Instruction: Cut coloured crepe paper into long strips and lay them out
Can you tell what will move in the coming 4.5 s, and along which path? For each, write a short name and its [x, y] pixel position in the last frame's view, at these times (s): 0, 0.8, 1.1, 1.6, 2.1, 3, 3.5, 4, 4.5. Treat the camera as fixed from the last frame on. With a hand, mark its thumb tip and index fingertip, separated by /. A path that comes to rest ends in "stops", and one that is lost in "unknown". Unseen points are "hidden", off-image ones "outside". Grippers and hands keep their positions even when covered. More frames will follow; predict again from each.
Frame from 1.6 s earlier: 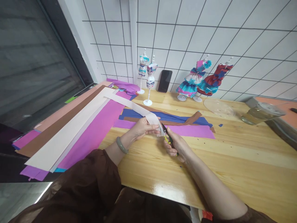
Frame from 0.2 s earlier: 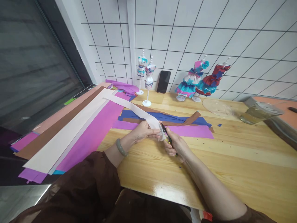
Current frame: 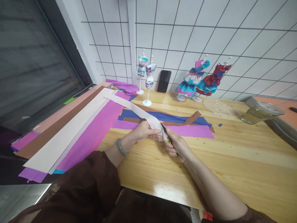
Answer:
cream crepe paper strip: [139, 111] [140, 112] [140, 112] [140, 113] [142, 114] [144, 114] [145, 115] stops
left hand: [161, 132]/[163, 123] [158, 123]/[162, 124] [155, 122]/[158, 122] [156, 125]/[158, 123] [158, 129]/[160, 124] [158, 131]/[160, 117] stops
right hand: [167, 128]/[163, 136] [167, 127]/[165, 139] [166, 128]/[165, 140] [166, 128]/[164, 139] [167, 128]/[166, 141] [167, 128]/[159, 131] [167, 128]/[164, 139] [168, 128]/[163, 137] [167, 129]/[160, 134]

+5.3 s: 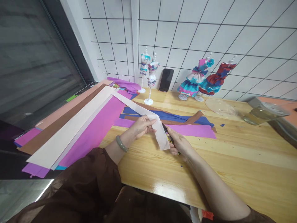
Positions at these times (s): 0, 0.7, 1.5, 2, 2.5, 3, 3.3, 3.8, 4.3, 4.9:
cream crepe paper strip: [149, 114] [151, 115] [153, 116] [153, 116] [154, 118] [155, 119] [153, 120] [151, 127] stops
left hand: [157, 121]/[159, 119] [159, 124]/[161, 113] [161, 127]/[162, 114] [162, 127]/[162, 114] [163, 130]/[163, 116] [160, 124]/[161, 116] [154, 117]/[155, 115] [146, 111]/[147, 112] [146, 112]/[144, 113] [153, 118]/[153, 120]
right hand: [168, 128]/[160, 132] [169, 126]/[168, 139] [170, 126]/[168, 139] [170, 127]/[163, 135] [170, 127]/[169, 140] [168, 128]/[168, 136] [167, 129]/[167, 138] [165, 131]/[171, 147] [164, 131]/[170, 145] [167, 129]/[174, 147]

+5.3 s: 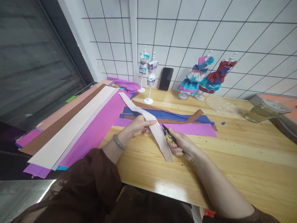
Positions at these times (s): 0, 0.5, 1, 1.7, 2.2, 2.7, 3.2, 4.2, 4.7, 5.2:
cream crepe paper strip: [155, 126] [156, 128] [158, 127] [159, 127] [160, 127] [158, 128] [159, 129] [162, 132] stops
purple crepe paper strip: [180, 128] [180, 128] [180, 128] [180, 128] [180, 128] [180, 128] [180, 128] [173, 125] stops
left hand: [157, 122]/[156, 123] [158, 125]/[159, 123] [160, 127]/[162, 123] [162, 129]/[163, 125] [163, 130]/[164, 127] [156, 119]/[159, 122] [158, 122]/[158, 121] [160, 126]/[163, 123] [163, 128]/[164, 125] [158, 122]/[159, 121]
right hand: [168, 127]/[175, 145] [168, 127]/[174, 144] [168, 127]/[171, 143] [168, 126]/[171, 142] [167, 127]/[166, 138] [167, 127]/[169, 140] [167, 127]/[174, 144] [168, 127]/[165, 137] stops

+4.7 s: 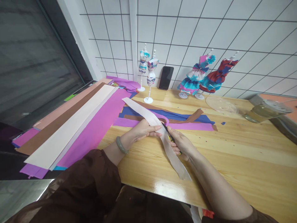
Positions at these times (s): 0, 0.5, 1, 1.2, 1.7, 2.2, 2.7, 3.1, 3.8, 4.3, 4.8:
purple crepe paper strip: [173, 125] [172, 125] [172, 126] [171, 126] [167, 122] [166, 120] stops
left hand: [162, 128]/[164, 125] [157, 121]/[159, 120] [161, 126]/[162, 123] [161, 126]/[162, 123] [161, 126]/[163, 124] [157, 119]/[162, 122] [157, 118]/[163, 122] [157, 119]/[164, 123] [160, 122]/[166, 126] stops
right hand: [167, 127]/[166, 138] [166, 127]/[164, 138] [167, 126]/[172, 142] [167, 126]/[172, 142] [167, 126]/[173, 143] [168, 125]/[173, 143] [169, 125]/[174, 144] [169, 125]/[174, 143] [169, 125]/[175, 144] [169, 125]/[173, 142] [169, 125]/[174, 141]

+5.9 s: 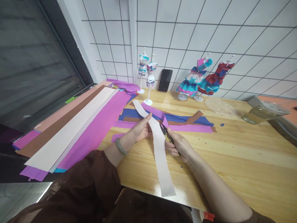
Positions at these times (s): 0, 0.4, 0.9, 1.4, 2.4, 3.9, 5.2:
cream crepe paper strip: [159, 140] [157, 141] [158, 140] [160, 143] [161, 146] [159, 148] [160, 148]
left hand: [152, 113]/[161, 124] [154, 121]/[155, 121] [155, 121]/[157, 121] [159, 126]/[161, 122] [162, 130]/[162, 127] [159, 128]/[160, 125] [161, 131]/[162, 128]
right hand: [167, 128]/[173, 145] [166, 129]/[172, 146] [167, 130]/[166, 137] [167, 128]/[172, 143] [169, 129]/[167, 136] [168, 130]/[165, 135] [168, 129]/[164, 134]

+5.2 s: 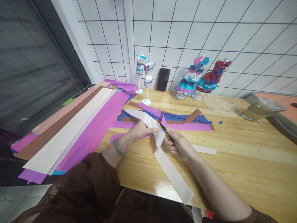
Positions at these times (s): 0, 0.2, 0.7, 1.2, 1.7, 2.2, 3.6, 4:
left hand: [159, 131]/[160, 128] [160, 132]/[161, 129] [161, 132]/[161, 129] [155, 123]/[156, 122] [158, 128]/[160, 123] [158, 128]/[160, 121] [158, 129]/[160, 121] [158, 129]/[159, 118]
right hand: [166, 129]/[162, 133] [166, 129]/[163, 134] [166, 129]/[160, 132] [166, 128]/[158, 128] [166, 128]/[161, 133] [165, 128]/[161, 133] [165, 128]/[165, 135] [165, 129]/[159, 132]

